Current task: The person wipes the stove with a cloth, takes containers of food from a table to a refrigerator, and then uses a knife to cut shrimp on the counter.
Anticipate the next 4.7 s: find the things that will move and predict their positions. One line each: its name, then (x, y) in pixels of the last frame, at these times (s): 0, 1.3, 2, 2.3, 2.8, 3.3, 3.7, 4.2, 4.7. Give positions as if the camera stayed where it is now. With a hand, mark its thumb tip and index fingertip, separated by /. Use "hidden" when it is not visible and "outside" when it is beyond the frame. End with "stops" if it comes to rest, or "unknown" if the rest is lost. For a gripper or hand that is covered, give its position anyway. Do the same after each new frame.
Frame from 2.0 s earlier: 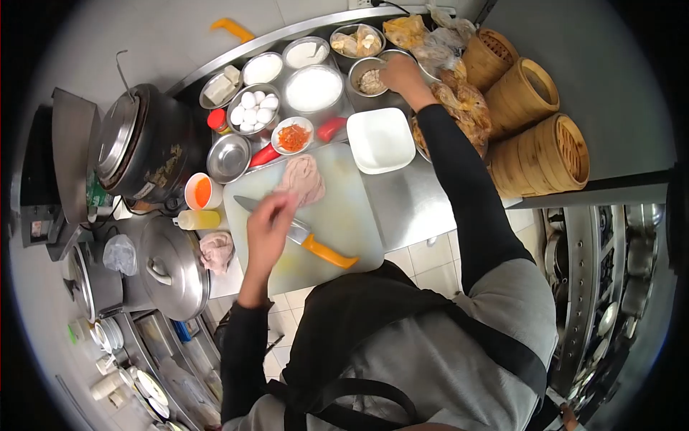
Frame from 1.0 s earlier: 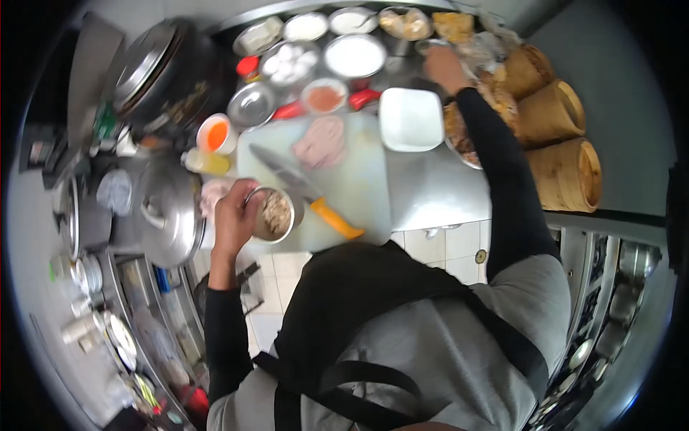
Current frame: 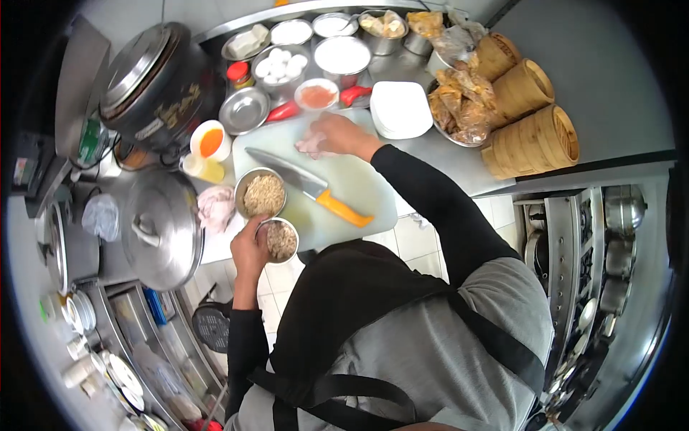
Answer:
larger steel cup of beige minced food: (261, 194) (263, 183) (262, 181) (262, 180) (262, 181) (262, 180) (262, 181) (263, 182) (270, 183)
pink wiping cloth: (312, 143) (395, 62) (414, 75) (425, 84) (404, 62) (393, 63) (400, 58) stops
left hand: (265, 227)/(266, 218) (266, 221)/(267, 209) (267, 216)/(267, 207) stops
right hand: (320, 143)/(315, 131) (404, 60)/(408, 58) (415, 69)/(416, 68) (418, 75)/(418, 72) (408, 58)/(407, 58) (413, 66)/(411, 65) (409, 77)/(408, 67) (401, 73)/(402, 68) (472, 216)/(469, 214)

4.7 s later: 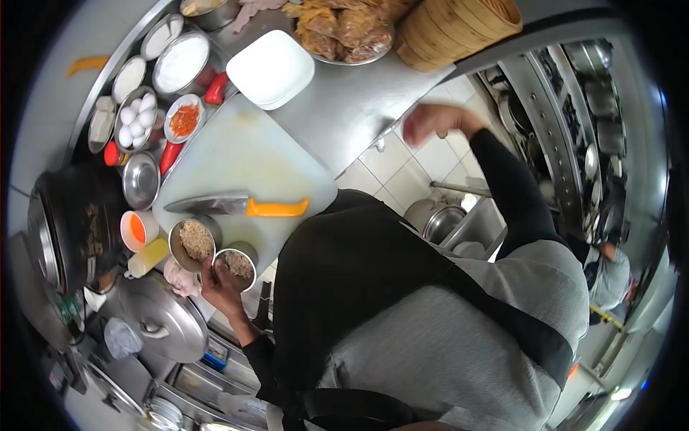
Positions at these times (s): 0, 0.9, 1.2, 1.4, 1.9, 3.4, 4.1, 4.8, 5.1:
pink wiping cloth: (256, 10) (249, 27) (273, 16) (248, 43) (318, 33) (330, 138) (389, 165) (258, 62) (331, 150)
right hand: (416, 141)/(411, 138) (238, 24)/(247, 21) (269, 16)/(269, 12) (244, 48)/(245, 43) (327, 33)/(299, 19) (287, 94)/(291, 79) (393, 157)/(379, 156) (261, 72)/(253, 60) (348, 149)/(336, 140)

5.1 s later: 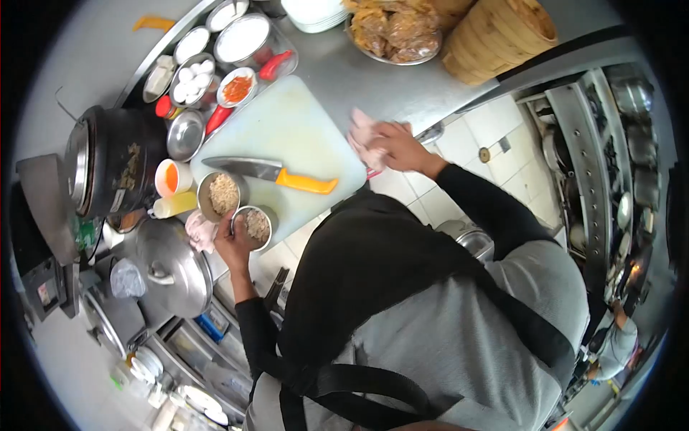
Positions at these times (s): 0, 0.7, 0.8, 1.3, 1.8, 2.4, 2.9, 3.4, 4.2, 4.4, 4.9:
small steel cup of chopped meat: (254, 227) (252, 228) (251, 229) (253, 228) (253, 228) (253, 226) (253, 226) (305, 248) (561, 206) (577, 184) (603, 164)
larger steel cup of beige minced food: (221, 195) (217, 198) (217, 198) (218, 196) (218, 198) (219, 197) (218, 197) (284, 190) (577, 174) (591, 165) (610, 154)
pink wiping cloth: (367, 140) (352, 70) (336, 61) (320, 48) (440, 156) (355, 116) (357, 120) (344, 107) (344, 107) (344, 107) hidden
left hand: (239, 219)/(235, 212) (237, 219)/(232, 212) (237, 219)/(232, 212) (237, 218)/(233, 212) (237, 219)/(233, 212) (238, 217)/(233, 212) (238, 217)/(233, 210) (292, 229)/(290, 219) (573, 194)/(575, 181) (605, 157)/(613, 135) unknown
right hand: (384, 142)/(373, 132) (343, 77)/(343, 72) (324, 66)/(325, 60) (318, 56)/(321, 49) (461, 169)/(462, 167) (351, 132)/(342, 121) (373, 135)/(360, 117) (336, 225)/(334, 199) (569, 192)/(569, 189) (585, 180)/(586, 180) (607, 162)/(608, 163)

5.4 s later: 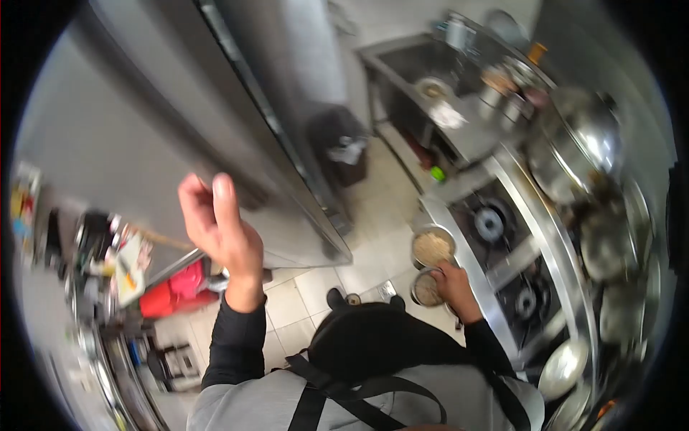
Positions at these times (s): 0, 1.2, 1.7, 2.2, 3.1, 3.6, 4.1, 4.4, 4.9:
small steel cup of chopped meat: (428, 289) (258, 267) (273, 188) (294, 201) (345, 228) (277, 157) (271, 152) stops
larger steel cup of beige minced food: (433, 247) (233, 246) (234, 248) (234, 247) (277, 154) hidden hidden hidden hidden
grey refrigerator door: (205, 140) (133, 307) (133, 307) (133, 307) (133, 307) (133, 307) (133, 307) (79, 282) (72, 287)
left hand: (214, 180)/(213, 175) (237, 270)/(229, 260) (239, 267)/(231, 264) (240, 264)/(233, 263) (283, 150)/(279, 146) (273, 323)/(273, 322) (284, 330)/(288, 327) (285, 338)/(286, 333) (239, 374)/(227, 374)
right hand: (433, 274)/(437, 268) (254, 255)/(250, 250) (281, 181)/(284, 177) (303, 206)/(304, 201) (354, 233)/(355, 233) (279, 163)/(279, 161) (376, 274)/(380, 269) (421, 301)/(425, 298) (426, 326)/(431, 321)

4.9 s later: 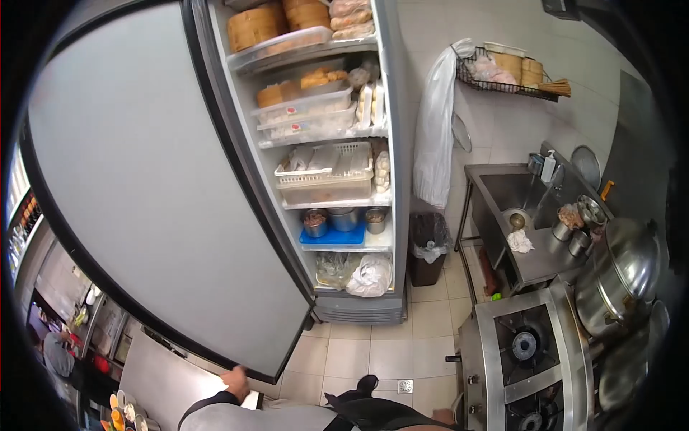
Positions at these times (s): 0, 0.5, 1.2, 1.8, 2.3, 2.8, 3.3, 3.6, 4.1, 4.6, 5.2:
grey refrigerator door: (167, 199) (247, 262) (371, 206) (411, 172) stops
left hand: (241, 370)/(231, 363) (259, 379)/(250, 366) (388, 312)/(391, 298) (407, 335)/(402, 334) (422, 334)/(432, 325) (484, 315)/(492, 306) (513, 292)/(522, 286) (507, 324)/(519, 321) (451, 393)/(458, 401) (435, 398)/(435, 404) (321, 391)/(322, 398)
right hand: (430, 420)/(436, 418) outside outside outside outside outside (464, 395)/(465, 398) (401, 408)/(397, 411) (330, 410)/(328, 407) (273, 328)/(274, 326) (214, 266)/(212, 260)

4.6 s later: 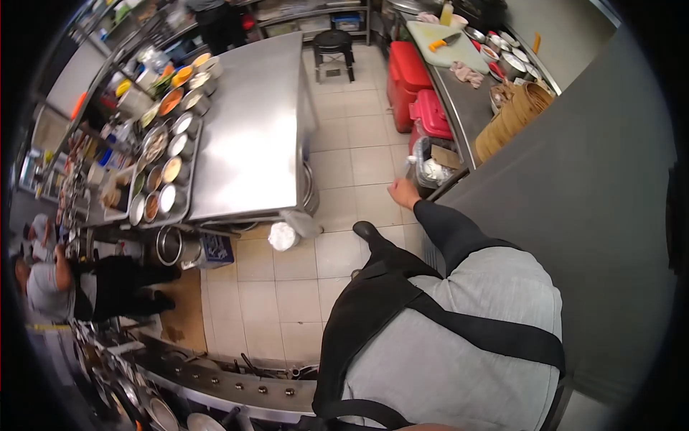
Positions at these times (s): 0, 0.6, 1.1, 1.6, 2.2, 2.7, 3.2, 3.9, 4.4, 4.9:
chef's knife with orange handle: (446, 40) (446, 40) (446, 40) (441, 50) (339, 19) (253, 305) outside outside outside outside
left hand: (336, 365)/(329, 365) (328, 264)/(320, 264) (313, 253)/(308, 255) (350, 234)/(343, 243) (365, 258)/(363, 265) (394, 323)/(396, 327) (430, 376)/(439, 379) outside outside (493, 412)/(493, 410)
right hand: (390, 187)/(393, 186) (435, 84)/(439, 79) (430, 50)/(431, 46) (447, 54)/(450, 52) (341, 26)/(338, 29) (251, 285)/(259, 276) (279, 421)/(279, 413) outside outside outside

